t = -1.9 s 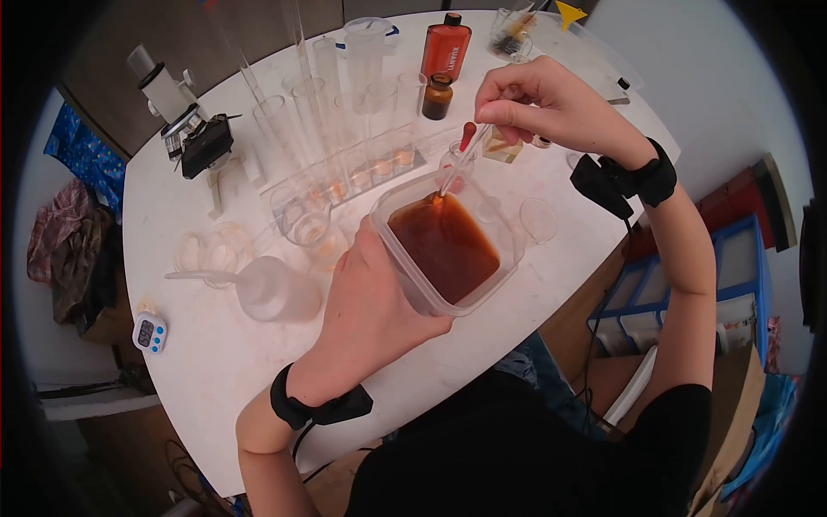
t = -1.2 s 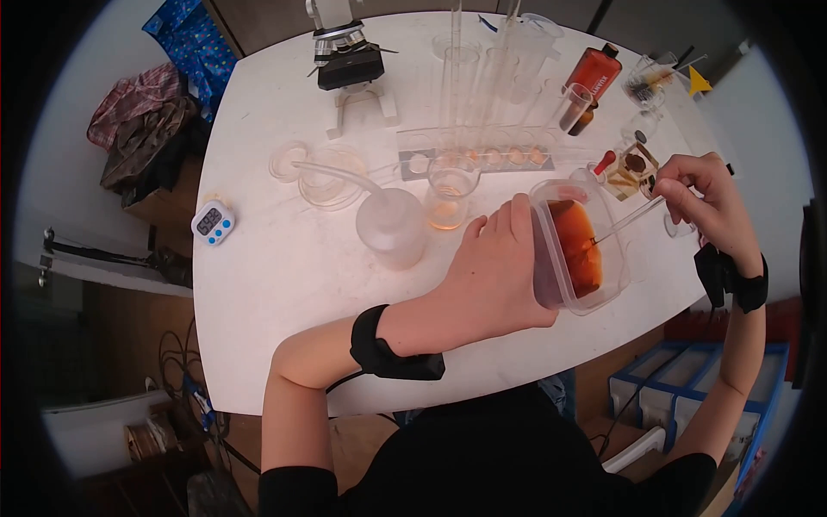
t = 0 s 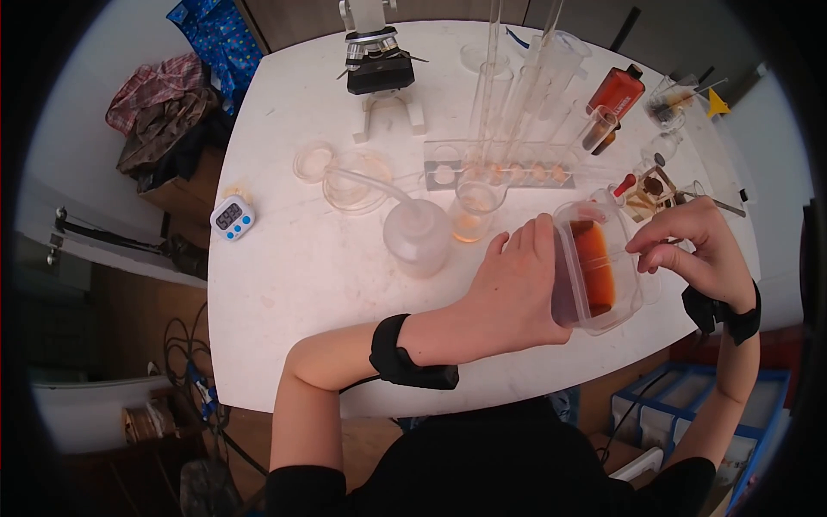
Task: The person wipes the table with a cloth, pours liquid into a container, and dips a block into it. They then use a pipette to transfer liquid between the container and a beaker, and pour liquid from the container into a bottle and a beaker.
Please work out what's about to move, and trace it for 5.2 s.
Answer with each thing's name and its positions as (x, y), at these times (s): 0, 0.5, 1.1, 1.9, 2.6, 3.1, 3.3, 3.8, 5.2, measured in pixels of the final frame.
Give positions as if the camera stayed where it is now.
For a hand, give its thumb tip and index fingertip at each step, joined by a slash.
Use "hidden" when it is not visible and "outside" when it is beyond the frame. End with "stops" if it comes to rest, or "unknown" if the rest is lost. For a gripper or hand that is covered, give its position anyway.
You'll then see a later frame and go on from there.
clear square plastic container: (592, 266) (593, 271) (587, 270) (560, 276) (555, 275) (562, 276) (561, 275) (558, 276) (570, 273)
glass stirring rod: (615, 257) (623, 230) (671, 248) (655, 230) (670, 238) (666, 258) (701, 225) (716, 146) (705, 135)
left hand: (562, 320)/(548, 223) (558, 324)/(549, 218) (561, 329)/(556, 219) (538, 340)/(544, 228) (532, 330)/(530, 233) (540, 339)/(540, 225) (536, 342)/(545, 227) (546, 350)/(545, 242) (563, 329)/(578, 247)
right hand: (645, 257)/(637, 254) (654, 226)/(648, 228) (734, 234)/(720, 246) (742, 216)/(725, 224) (746, 261)/(735, 250) (753, 263)/(741, 259) (779, 227)/(769, 227) (754, 151)/(749, 156) (664, 12)/outside

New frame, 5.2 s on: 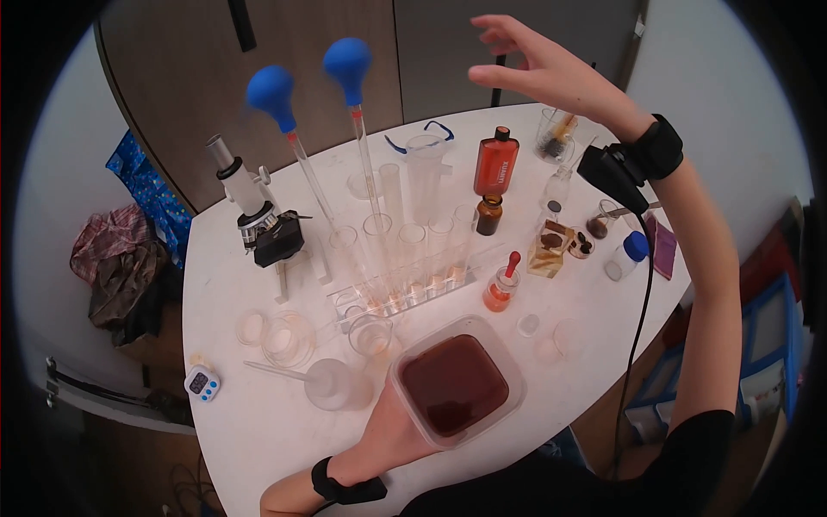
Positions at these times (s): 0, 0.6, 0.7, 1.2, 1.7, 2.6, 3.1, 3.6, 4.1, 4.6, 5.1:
clear square plastic container: (456, 383) (453, 387) (454, 387) (461, 387) (477, 368) (492, 353) stops
glass pipette with blue bulb: (364, 155) (378, 160) (379, 150) (551, 110) (642, 182) (573, 226) (573, 236) (540, 231) (327, 408) (418, 364) (385, 392)
left hand: (470, 426)/(456, 359) (465, 435)/(433, 358) (465, 434)/(427, 358) (460, 433)/(430, 356) (474, 413)/(433, 341) (485, 401)/(437, 333) (481, 403)/(436, 330) (457, 445)/(416, 371) outside/(623, 263) (475, 419)/(492, 288) (369, 474)/(368, 361)
right hand: (477, 79)/(480, 27) (324, 69)/(358, 66) (327, 56)/(359, 52) unknown

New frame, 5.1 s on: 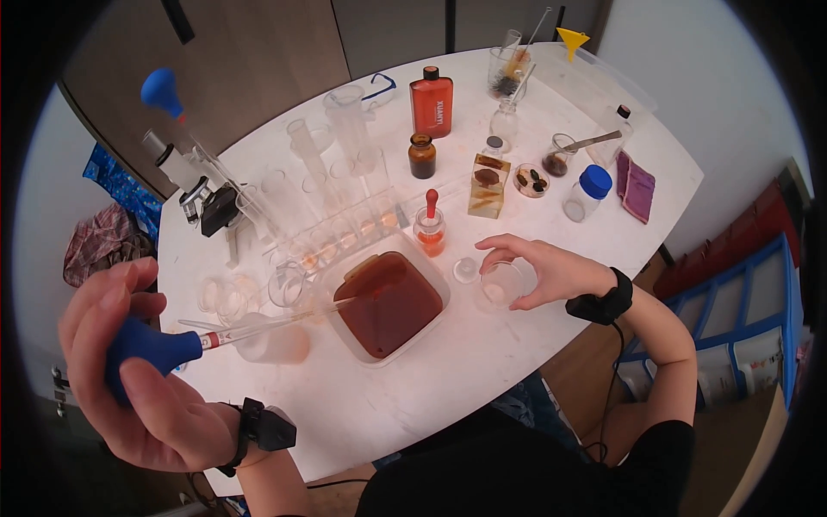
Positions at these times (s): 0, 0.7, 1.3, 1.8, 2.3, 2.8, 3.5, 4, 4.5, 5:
clear square plastic container: (385, 301) (385, 301) (385, 301) (385, 301) (382, 298) (497, 296) (541, 244) stops
glass pipette with blue bulb: (239, 333) (226, 346) (243, 340) (285, 271) (364, 234) (592, 172) (653, 157) (629, 137) (628, 174) (585, 123)
small clear plastic beaker: (505, 283) (537, 182) stops
left hand: (123, 367)/(111, 281) (133, 410)/(111, 322) (182, 489)/(146, 152) (330, 405)/(263, 305) (405, 349)/(344, 278) (496, 356)/(456, 268) (546, 296)/(507, 217) (489, 329)/(452, 249) (639, 130)/(670, 41) (568, 51)/(589, 13)
right hand: (516, 309)/(479, 242) (530, 201)/(553, 158) (270, 362)/(179, 261) (172, 246)/(193, 135) (215, 204)/(240, 78) (674, 148)/(659, 72) (676, 114)/(657, 74) (650, 79)/(630, 42) (662, 65)/(582, 40) (662, 147)/(666, 146)

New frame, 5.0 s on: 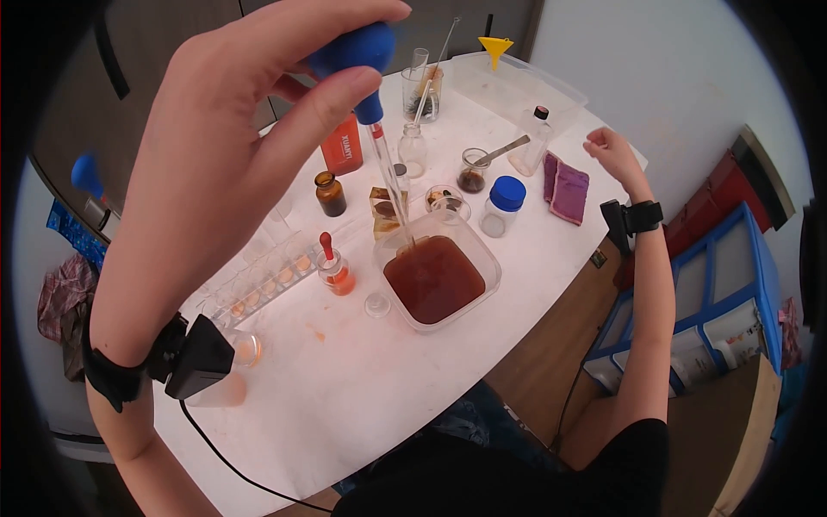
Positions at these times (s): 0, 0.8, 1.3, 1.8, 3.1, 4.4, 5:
glass pipette with blue bulb: (384, 158) (331, 201) (281, 266) (294, 291) (302, 274) (394, 134) (444, 131)
purple cloth: (565, 187) (571, 281) (295, 379) (311, 367) (332, 386) (543, 208) (543, 208)
left hand: (343, 87)/(376, 29) (317, 115)/(337, 47) (245, 199)/(253, 161) (261, 196)/(282, 176) (284, 213)/(270, 169) (395, 49)/(393, 18) (213, 195)/(218, 151)
right hand: (582, 143)/(589, 141) (590, 277)/(591, 261) (307, 384)/(300, 360) (288, 362)/(273, 323) (363, 412)/(325, 388) (411, 84)/(392, 54) (456, 42)/(441, 27)

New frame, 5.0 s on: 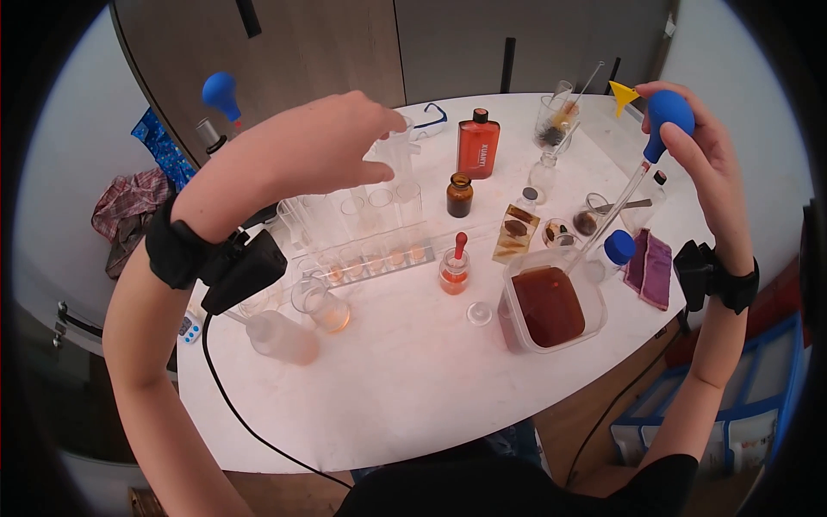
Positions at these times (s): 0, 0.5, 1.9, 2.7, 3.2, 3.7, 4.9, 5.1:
glass pipette with blue bulb: (627, 193) (636, 199) (631, 215) (632, 198) (636, 196) (632, 190) (724, 223) (719, 231)
large glass test tube: (323, 230) (319, 228) (305, 212) (417, 338) (405, 336) (399, 335) (386, 345) (386, 344)
left hand: (384, 163)/(395, 122) (305, 228)/(317, 196) (305, 186)/(269, 178) (410, 342)/(385, 316) (400, 345)/(381, 321) (406, 342)/(376, 320) stops
right hand: (662, 129)/(642, 101) (679, 141)/(659, 109) (680, 154)/(657, 115) (648, 83)/(634, 96) (682, 69)/(674, 108) (649, 74)/(655, 115) unknown

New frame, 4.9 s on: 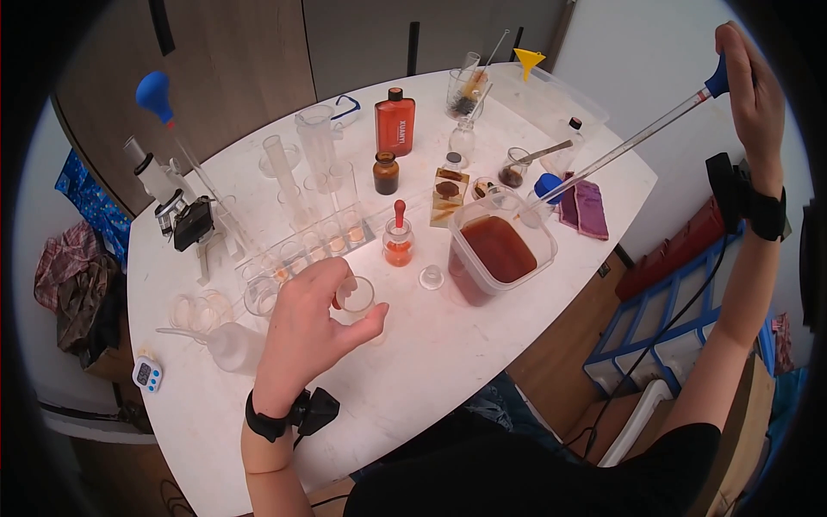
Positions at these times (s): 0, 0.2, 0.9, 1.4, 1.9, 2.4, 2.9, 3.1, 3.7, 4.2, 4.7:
glass pipette with blue bulb: (646, 133) (642, 135) (676, 221) (680, 226) (669, 260) (668, 272) (664, 279) (659, 280) (643, 289) (626, 282) (604, 272)
right hand: (723, 44)/(718, 38) (738, 58)/(721, 44) (802, 248)/(776, 206) (803, 249)/(782, 217) (772, 353)/(781, 278) (762, 374)/(781, 301) (764, 371)/(775, 311) (771, 344)/(763, 309) (750, 317)/(734, 316) (725, 308)/(712, 310) (699, 302)/(695, 290)

